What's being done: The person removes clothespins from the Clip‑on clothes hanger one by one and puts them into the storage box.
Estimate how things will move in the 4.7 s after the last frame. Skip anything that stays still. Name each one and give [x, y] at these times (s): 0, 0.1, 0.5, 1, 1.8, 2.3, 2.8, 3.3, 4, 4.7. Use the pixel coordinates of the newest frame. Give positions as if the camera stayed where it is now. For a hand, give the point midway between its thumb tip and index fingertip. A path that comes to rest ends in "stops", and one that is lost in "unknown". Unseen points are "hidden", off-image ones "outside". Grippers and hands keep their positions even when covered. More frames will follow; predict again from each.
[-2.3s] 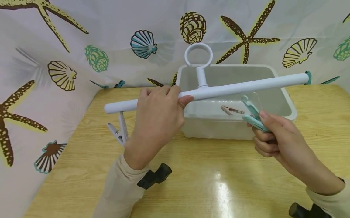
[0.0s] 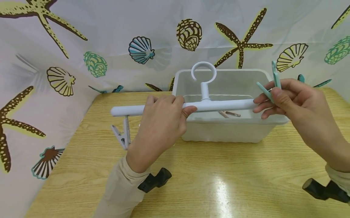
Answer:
pale blue clip-on hanger: [206, 105] [206, 106] [209, 108] [210, 107] [210, 107] [210, 108] [209, 108] [210, 109] [209, 110] [209, 112]
teal clothespin: [272, 88] [272, 89] [273, 86] [278, 82] [281, 77] [280, 74] [277, 69] [274, 67] [266, 65] [258, 80]
right hand: [249, 94] [249, 94] [250, 92] [254, 89] [255, 83] [254, 81] [252, 76] [250, 73] [244, 72] [240, 84]

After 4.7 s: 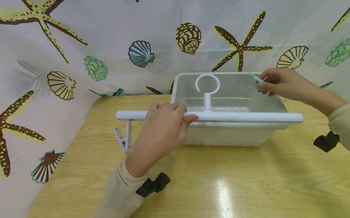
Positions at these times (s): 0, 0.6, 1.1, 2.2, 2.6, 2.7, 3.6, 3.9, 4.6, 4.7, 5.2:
pale blue clip-on hanger: [208, 116] [209, 114] [216, 107] [229, 99] [228, 102] [227, 104] [223, 122] [220, 124] [225, 118] [224, 119] [227, 121]
teal clothespin: [258, 84] [250, 97] [242, 114] stops
pale orange clothespin: hidden hidden hidden [190, 116] [190, 119] [188, 123] [184, 141] [185, 138] [185, 138] [184, 138] [176, 138]
white clothespin: hidden hidden hidden [170, 112] [166, 114] [161, 117] [153, 140] [160, 141] [163, 135] [162, 136] [166, 142]
gray clothespin: [124, 139] [126, 137] [135, 133] [146, 112] [149, 113] [144, 118] [139, 143] [141, 146] [142, 137] [143, 138] [145, 132]
left hand: [177, 120] [179, 119] [185, 114] [178, 123] [173, 120] [174, 121] [179, 144] [174, 143] [173, 144] [172, 145] [164, 138]
right hand: [240, 87] [241, 91] [237, 109] [244, 110] [244, 114] [243, 116] [243, 129] [241, 131] [247, 126] stops

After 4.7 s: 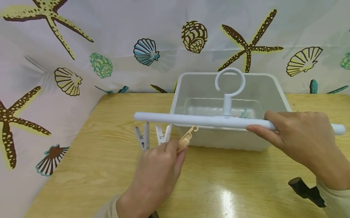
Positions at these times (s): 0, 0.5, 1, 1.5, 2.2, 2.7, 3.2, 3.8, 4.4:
pale blue clip-on hanger: [227, 122] [230, 125] [233, 129] [238, 131] [242, 137] [246, 137] [247, 134] [246, 127] [242, 123]
pale orange clothespin: [185, 140] [177, 139] [180, 107] [182, 93] [186, 85] [188, 89] hidden hidden hidden
white clothespin: [163, 136] [167, 142] [171, 148] [173, 149] [175, 157] [180, 156] [180, 155] [180, 145] [174, 141]
gray clothespin: [143, 137] [146, 131] [150, 140] [153, 149] [155, 158] [159, 157] [160, 155] [161, 146] [152, 138]
left hand: [172, 146] [165, 139] [164, 115] [165, 102] [172, 92] [174, 96] [174, 89] [161, 112] [157, 148]
right hand: [250, 131] [250, 132] [255, 135] [259, 138] [265, 142] [268, 142] [269, 139] [267, 133] [264, 129]

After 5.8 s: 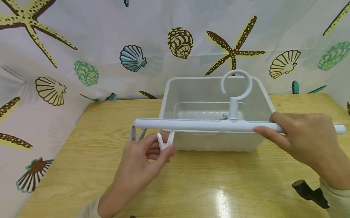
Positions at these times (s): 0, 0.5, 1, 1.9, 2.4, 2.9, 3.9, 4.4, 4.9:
pale blue clip-on hanger: [233, 125] [222, 132] [225, 132] [226, 131] [227, 129] [226, 130] [234, 132] [241, 137] [243, 139]
white clothespin: [165, 144] [156, 148] [154, 150] [154, 151] [153, 152] [151, 151] [153, 130] [165, 108] [166, 98]
gray clothespin: [137, 135] [134, 146] [133, 146] [135, 145] [137, 143] [139, 144] [153, 165] [148, 158] [150, 156]
left hand: [163, 144] [150, 148] [150, 150] [147, 155] [145, 156] [145, 155] [145, 139] [152, 119] [152, 110]
right hand: [252, 131] [244, 136] [245, 136] [247, 134] [247, 133] [245, 134] [248, 123] [255, 131] [256, 135]

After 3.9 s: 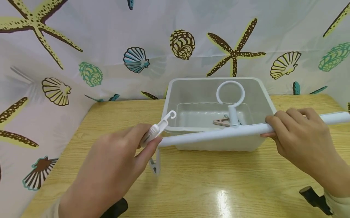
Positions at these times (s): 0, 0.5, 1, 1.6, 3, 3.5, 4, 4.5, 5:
pale blue clip-on hanger: [235, 131] [242, 136] [244, 138] [243, 141] [246, 145] [244, 148] [246, 148] stops
white clothespin: [156, 130] [169, 108] [169, 97] [168, 91] [171, 88] [170, 97] [173, 98] [177, 98] [200, 123]
gray clothespin: [156, 163] [151, 156] [153, 155] [151, 162] [154, 168] [154, 173] [155, 173] [157, 173] [158, 169]
left hand: [148, 138] [155, 118] [156, 109] [154, 101] [158, 96] [159, 102] [163, 102] [165, 102] [162, 102]
right hand: [249, 123] [256, 130] [256, 134] [255, 136] [258, 141] stops

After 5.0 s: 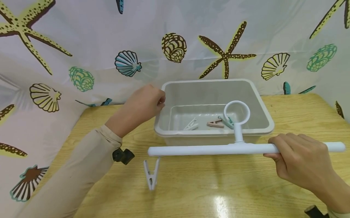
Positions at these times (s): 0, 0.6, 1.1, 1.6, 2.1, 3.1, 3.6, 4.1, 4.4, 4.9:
pale blue clip-on hanger: [240, 148] [241, 140] [235, 134] [234, 132] [231, 134] [227, 143] stops
gray clothespin: [151, 174] [151, 165] [144, 163] [144, 160] [144, 160] [136, 167] [136, 172] [132, 177] [129, 175] [134, 154]
left hand: [155, 105] [140, 134] [131, 151] [142, 155] [144, 153] [136, 159] [136, 166] [133, 173] [133, 172] [135, 153]
right hand: [251, 144] [252, 136] [248, 130] [246, 129] [243, 132] [241, 139] [241, 139] stops

